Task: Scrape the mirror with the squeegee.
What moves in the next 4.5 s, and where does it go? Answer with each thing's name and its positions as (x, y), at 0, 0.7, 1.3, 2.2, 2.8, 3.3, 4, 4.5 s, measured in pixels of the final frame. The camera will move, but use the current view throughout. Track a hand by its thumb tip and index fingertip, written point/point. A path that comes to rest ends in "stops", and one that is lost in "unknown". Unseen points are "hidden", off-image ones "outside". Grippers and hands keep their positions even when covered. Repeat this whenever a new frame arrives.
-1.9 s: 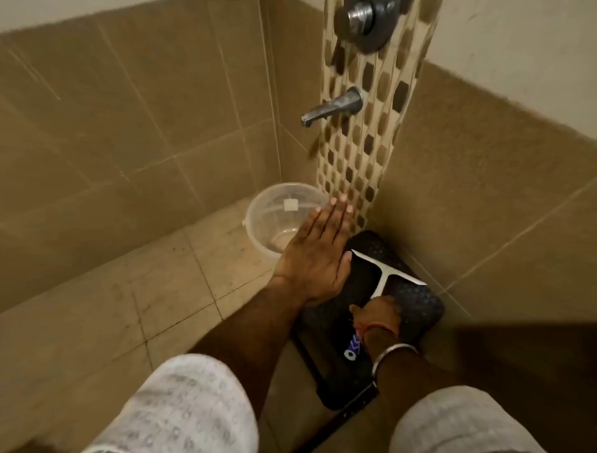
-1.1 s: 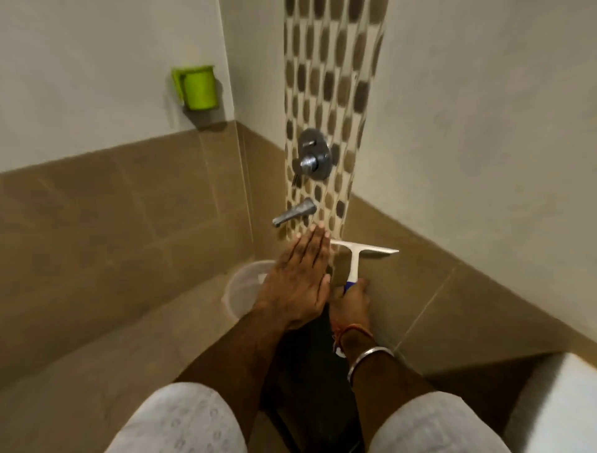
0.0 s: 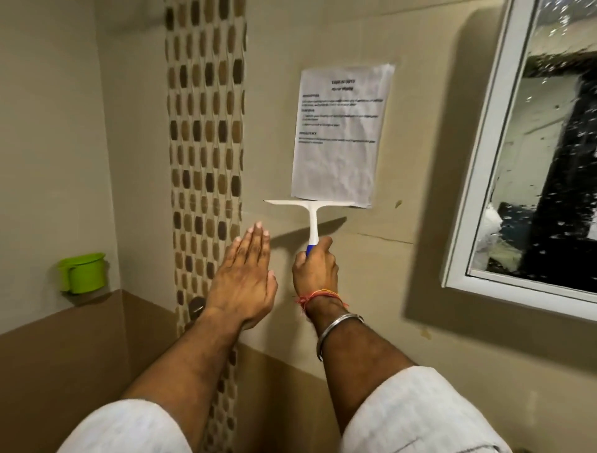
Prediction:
white and blue squeegee: (313, 234) (440, 143) outside outside outside outside outside outside
left hand: (273, 269)/(264, 227) (354, 250)/(337, 203) (574, 236)/(553, 174) (518, 218)/(508, 167) (528, 228)/(530, 171) (529, 234)/(519, 183) (540, 236)/(527, 179) (481, 226)/(470, 176)
right hand: (305, 251)/(316, 247) (424, 167)/(439, 158) outside outside outside outside outside outside

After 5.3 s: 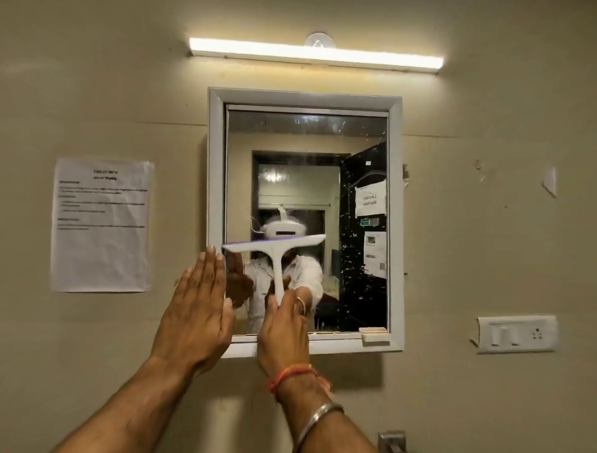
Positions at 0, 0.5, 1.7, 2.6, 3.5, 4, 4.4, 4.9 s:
white and blue squeegee: (278, 278) (284, 364) (356, 290) (364, 151) (362, 262) (359, 365) (309, 281) (263, 298)
left hand: (227, 300)/(217, 256) (235, 303)/(228, 258) (265, 298)/(256, 253) (271, 295)/(263, 249) (274, 315)/(268, 268) (266, 316)/(258, 267) (236, 317)/(228, 269) (217, 331)/(209, 282)
right hand: (269, 298)/(284, 282) (281, 390)/(277, 386) (353, 311)/(355, 316) (360, 156)/(358, 161) (362, 275)/(360, 277) (360, 384)/(365, 390) (320, 289)/(324, 287) (272, 301)/(276, 298)

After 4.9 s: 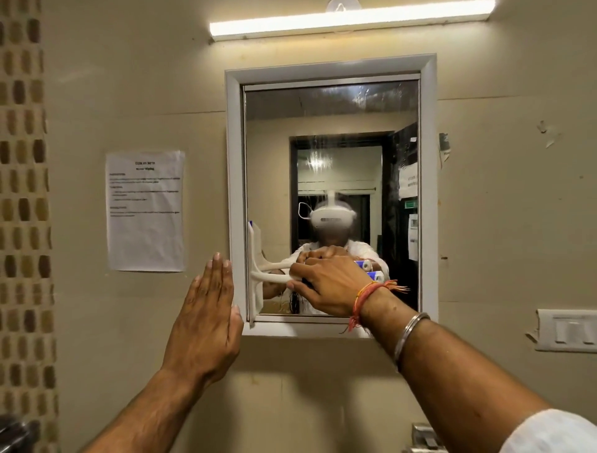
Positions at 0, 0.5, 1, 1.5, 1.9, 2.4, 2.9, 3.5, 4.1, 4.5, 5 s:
white and blue squeegee: (280, 278) (345, 264) (448, 262) (305, 269) (280, 265) (337, 268) (429, 269) (437, 262) (322, 207) (449, 218) (319, 176)
left hand: (233, 308)/(226, 262) (249, 306)/(241, 263) (280, 303)/(270, 255) (252, 308)/(243, 261) (215, 315)/(206, 269) (225, 319)/(217, 275) (261, 318)/(255, 273) (252, 318)/(246, 273) (256, 311)/(249, 267) (280, 312)/(274, 268) (263, 306)/(257, 260)
right hand: (288, 281)/(294, 279) (363, 269)/(360, 258) (477, 271)/(475, 264) (319, 276)/(325, 272) (291, 271)/(298, 270) (359, 275)/(351, 262) (458, 278)/(457, 274) (474, 274)/(466, 267) (334, 208)/(344, 203) (473, 228)/(484, 230) (331, 179)/(351, 178)

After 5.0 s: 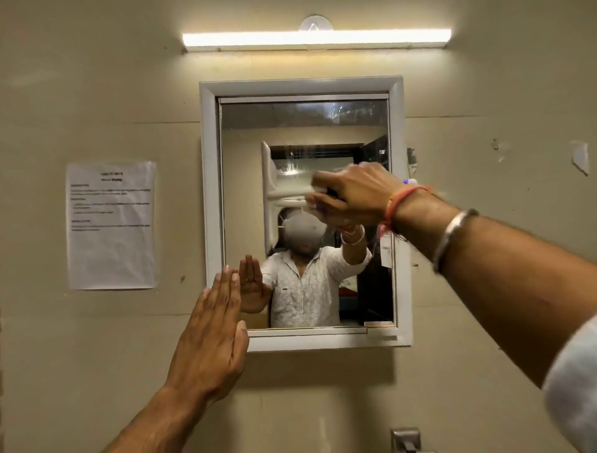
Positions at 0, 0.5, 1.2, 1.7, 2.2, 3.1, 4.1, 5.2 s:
white and blue squeegee: (297, 191) (365, 169) (279, 158) (337, 149) (384, 142) (345, 125) (347, 208) (351, 286)
left hand: (242, 322)/(235, 275) (246, 229)/(230, 182) (222, 205)/(208, 157) unknown
right hand: (309, 193)/(328, 192) (375, 174)/(394, 178) (320, 145)/(341, 164) unknown

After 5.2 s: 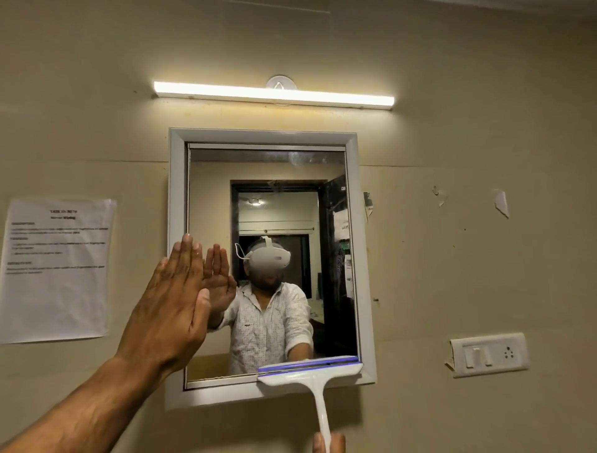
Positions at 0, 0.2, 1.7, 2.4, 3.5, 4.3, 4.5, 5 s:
white and blue squeegee: (316, 327) (317, 341) (315, 304) (315, 257) (316, 158) (309, 163) (309, 164) (313, 221)

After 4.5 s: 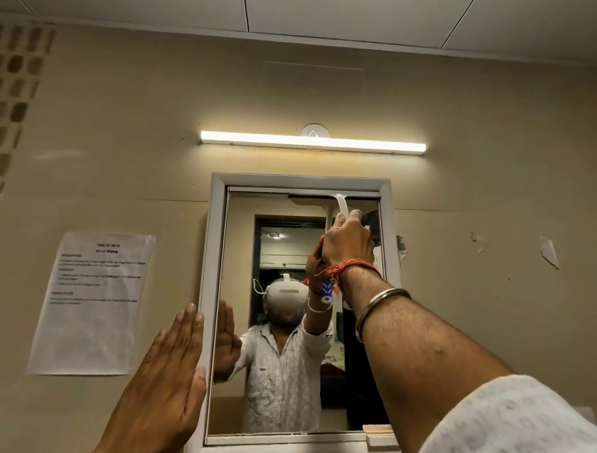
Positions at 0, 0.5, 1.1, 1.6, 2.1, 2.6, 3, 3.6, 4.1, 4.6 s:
white and blue squeegee: (344, 209) (348, 268) (349, 321) (351, 410) outside (307, 207) (304, 225) (302, 285) (312, 444) (295, 426)
left hand: (200, 367)/(201, 314) (207, 372)/(205, 317) (230, 379)/(228, 320) (233, 397)/(230, 337) (241, 362)/(233, 310) (236, 278)/(219, 234) (220, 292)/(204, 251) (225, 307)/(212, 265) (229, 322)/(220, 276) (219, 328)/(209, 279)
right hand: (341, 211)/(347, 214) (343, 273)/(344, 281) (343, 332)/(347, 341) (344, 431)/(347, 440) outside (302, 210)/(313, 208) (298, 229)/(305, 231) (294, 295)/(299, 299) outside (280, 452)/(289, 442)

